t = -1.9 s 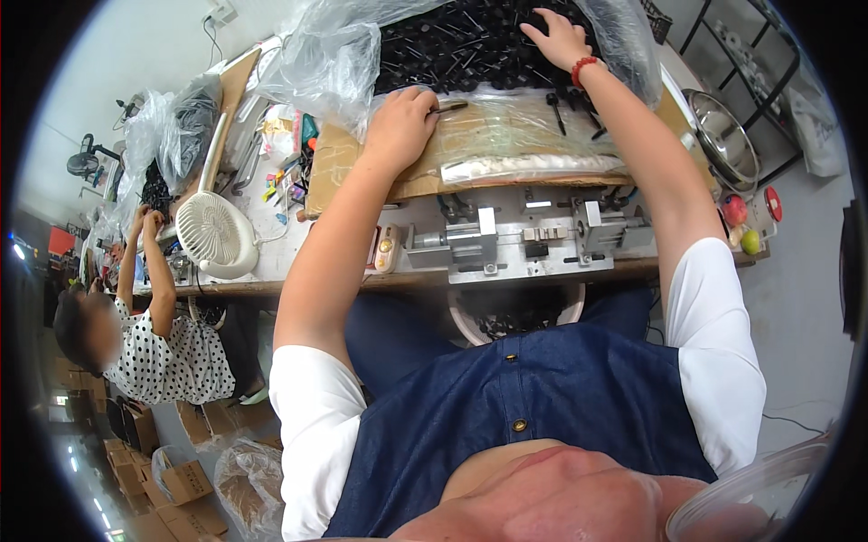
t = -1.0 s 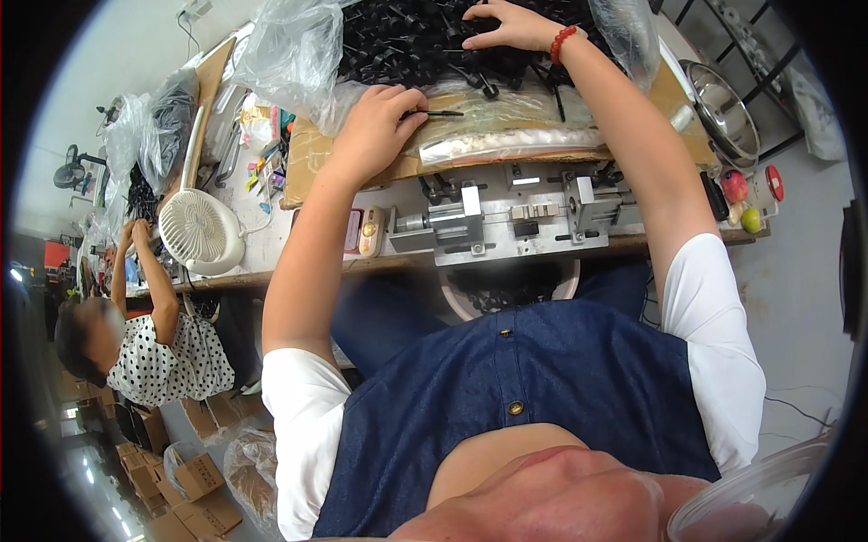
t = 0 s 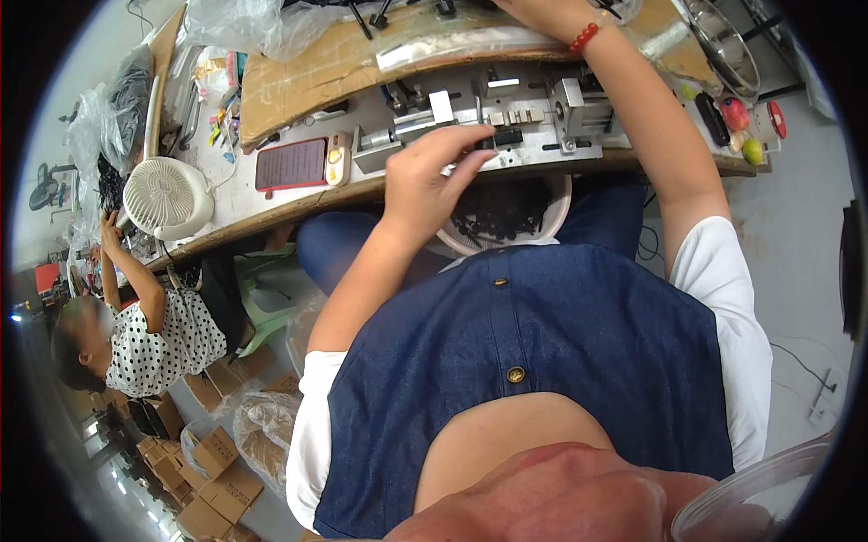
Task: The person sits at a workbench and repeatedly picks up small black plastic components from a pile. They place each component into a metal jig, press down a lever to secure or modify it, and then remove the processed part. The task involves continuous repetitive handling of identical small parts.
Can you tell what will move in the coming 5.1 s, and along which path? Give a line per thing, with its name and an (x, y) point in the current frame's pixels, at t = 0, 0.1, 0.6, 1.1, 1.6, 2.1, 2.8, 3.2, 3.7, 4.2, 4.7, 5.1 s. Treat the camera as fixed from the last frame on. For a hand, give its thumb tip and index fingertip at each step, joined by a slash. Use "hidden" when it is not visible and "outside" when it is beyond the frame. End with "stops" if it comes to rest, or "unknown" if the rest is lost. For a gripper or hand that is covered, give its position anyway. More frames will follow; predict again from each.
black plastic stemmed part: (500, 135) (500, 133) (503, 121) (520, 164) hidden hidden hidden hidden hidden hidden hidden hidden
black plastic stemmed part: hidden hidden (597, 28) (521, 126) (504, 129) hidden hidden hidden hidden hidden hidden hidden
black plastic stemmed part: hidden hidden hidden hidden (407, 29) (507, 128) hidden hidden hidden hidden hidden hidden
left hand: (491, 154)/(489, 130) (497, 166)/(500, 145) (516, 156)/(516, 140) (407, 59)/(415, 42) (414, 38)/(413, 22) (511, 160)/(516, 142) (459, 43)/(438, 34) (449, 6)/outside (503, 160)/(512, 143) (514, 157)/(519, 129) (427, 7)/outside (442, 55)/(444, 34)
right hand: outside outside (625, 42)/(595, 21) (538, 157)/(531, 141) (517, 158)/(514, 140) (481, 13)/(492, 6) (525, 162)/(522, 145) (512, 157)/(510, 140) outside (498, 15)/(496, 1) (515, 158)/(509, 142) (517, 120)/(514, 97)

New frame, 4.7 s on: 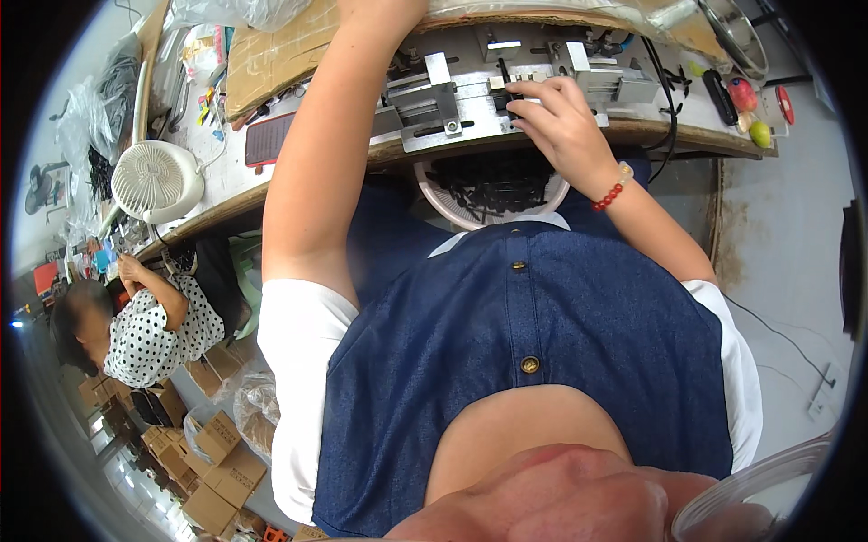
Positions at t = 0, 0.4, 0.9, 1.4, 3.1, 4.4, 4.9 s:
black plastic stemmed part: hidden outside (508, 90) (518, 120) hidden hidden hidden
black plastic stemmed part: hidden hidden hidden hidden hidden (475, 16) (508, 88)
left hand: outside (442, 15)/outside (511, 122)/(519, 104) outside (522, 124)/(521, 106) (479, 34)/(480, 11) (516, 122)/(522, 104)
right hand: (519, 124)/(513, 107) (522, 85)/(519, 61) outside (547, 124)/(545, 106) outside (557, 20)/(560, 6) outside

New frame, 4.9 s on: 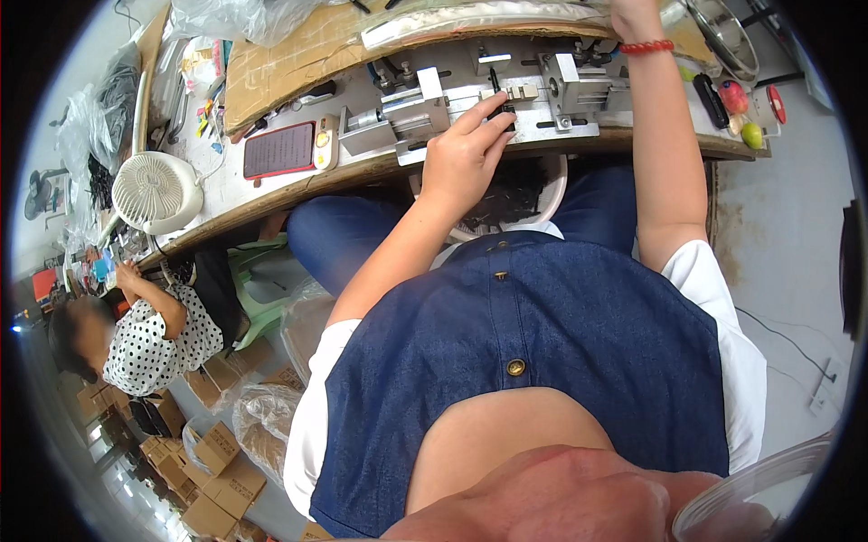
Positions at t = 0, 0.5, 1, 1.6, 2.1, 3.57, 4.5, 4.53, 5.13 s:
black plastic stemmed part: (498, 100) (503, 131) hidden hidden hidden hidden hidden hidden hidden
black plastic stemmed part: hidden (548, 93) (500, 105) hidden hidden hidden hidden hidden hidden
black plastic stemmed part: hidden hidden hidden (501, 104) (505, 124) hidden hidden hidden hidden
black plastic stemmed part: hidden hidden hidden hidden hidden hidden outside outside (489, 107)
left hand: (508, 134)/(513, 115) (483, 26)/(480, 1) outside (502, 134)/(510, 116) (499, 106)/(508, 79) (445, 19)/outside (420, 1)/outside (418, 2)/outside (472, 122)/(472, 94)
right hand: outside (546, 105)/(535, 84) (513, 135)/(502, 116) outside (602, 19)/(575, 5) outside outside outside outside

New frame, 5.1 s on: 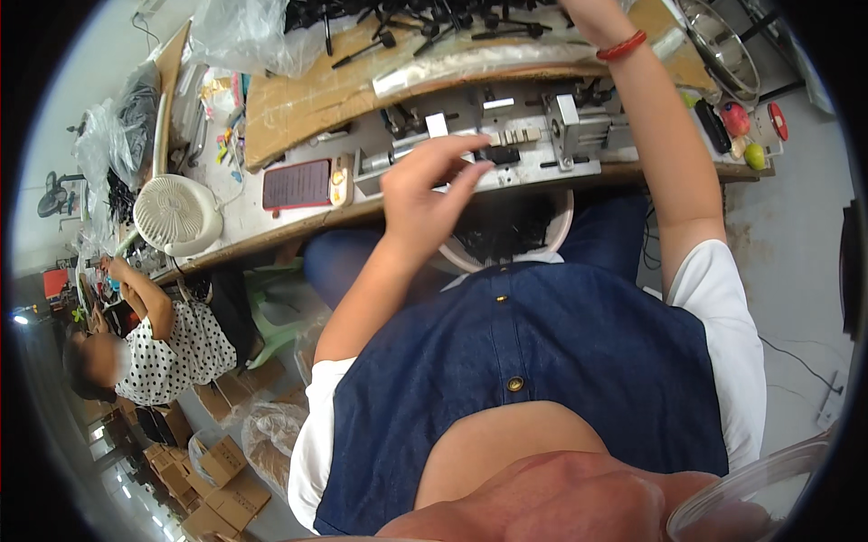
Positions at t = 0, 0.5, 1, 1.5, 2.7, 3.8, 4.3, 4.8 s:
black plastic stemmed part: hidden (586, 19) (515, 153) (505, 162) hidden hidden hidden hidden
black plastic stemmed part: hidden hidden hidden hidden hidden hidden (527, 148) (507, 143)
left hand: (480, 166)/(481, 139) (517, 176)/(521, 156) (398, 38)/(375, 33) (385, 46)/(375, 33) (444, 21)/(423, 18) (518, 175)/(520, 158) (457, 29)/(468, 14) (421, 17)/(415, 12)
right hand: outside (597, 32)/(582, 4) (528, 182)/(519, 167) (518, 147)/(513, 128) (523, 175)/(519, 160) outside (538, 170)/(534, 152) (515, 176)/(512, 160)

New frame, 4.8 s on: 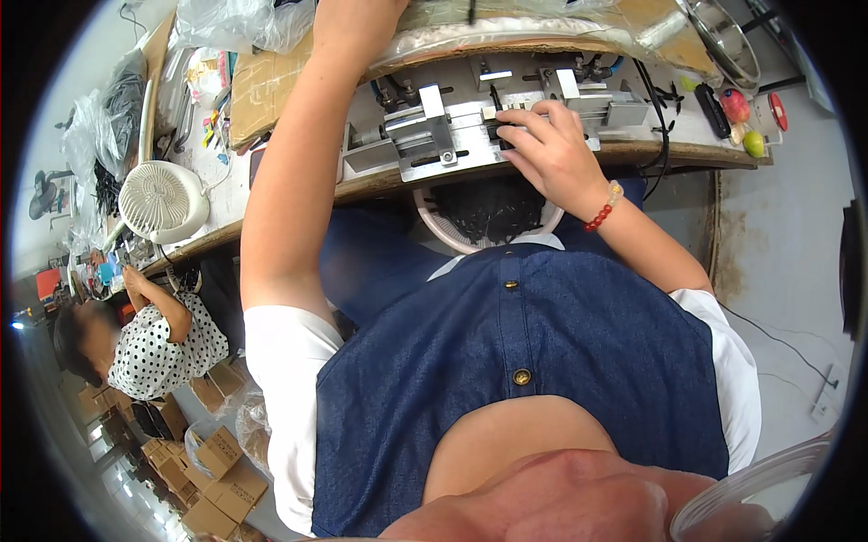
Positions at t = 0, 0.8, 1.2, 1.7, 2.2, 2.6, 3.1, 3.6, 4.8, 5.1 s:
black plastic stemmed part: hidden hidden hidden (549, 78) (501, 121) (507, 151) hidden hidden hidden hidden
black plastic stemmed part: hidden hidden hidden hidden hidden (388, 6) (503, 126) (500, 114) hidden hidden
left hand: outside (501, 163)/(504, 139) (514, 150)/(513, 132) (491, 104)/(504, 80) outside outside (513, 156)/(510, 138) (513, 147)/(516, 118) (504, 157)/(511, 138) (509, 151)/(516, 130)
right hand: (509, 152)/(506, 136) outside outside (547, 112)/(544, 91) (519, 151)/(505, 137) (511, 62)/(514, 41) outside (541, 83)/(536, 60) outside outside

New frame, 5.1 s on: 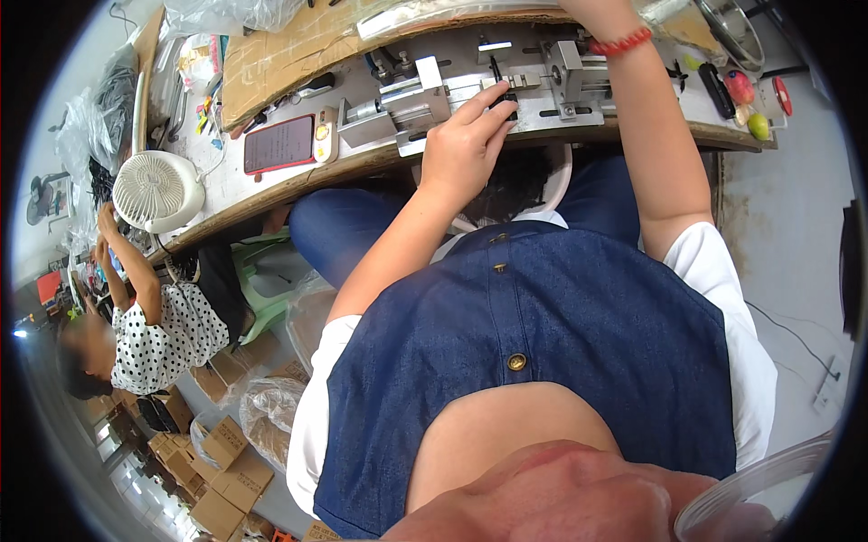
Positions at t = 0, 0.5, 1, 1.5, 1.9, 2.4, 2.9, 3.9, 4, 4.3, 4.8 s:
black plastic stemmed part: hidden hidden (439, 3) (501, 94) (498, 84) hidden hidden hidden hidden hidden hidden
black plastic stemmed part: hidden hidden hidden hidden outside (498, 92) (506, 136) hidden hidden hidden hidden
left hand: (509, 124)/(516, 103) outside (444, 19)/outside (509, 126)/(511, 107) (512, 113)/(512, 90) outside (495, 94)/(493, 72) outside outside outside (507, 125)/(514, 106)
right hand: outside (527, 122)/(516, 102) (512, 124)/(503, 100) outside (526, 9)/(517, 0) (516, 125)/(505, 113) outside (524, 125)/(511, 111) (523, 125)/(510, 111) (514, 102)/(509, 85) outside

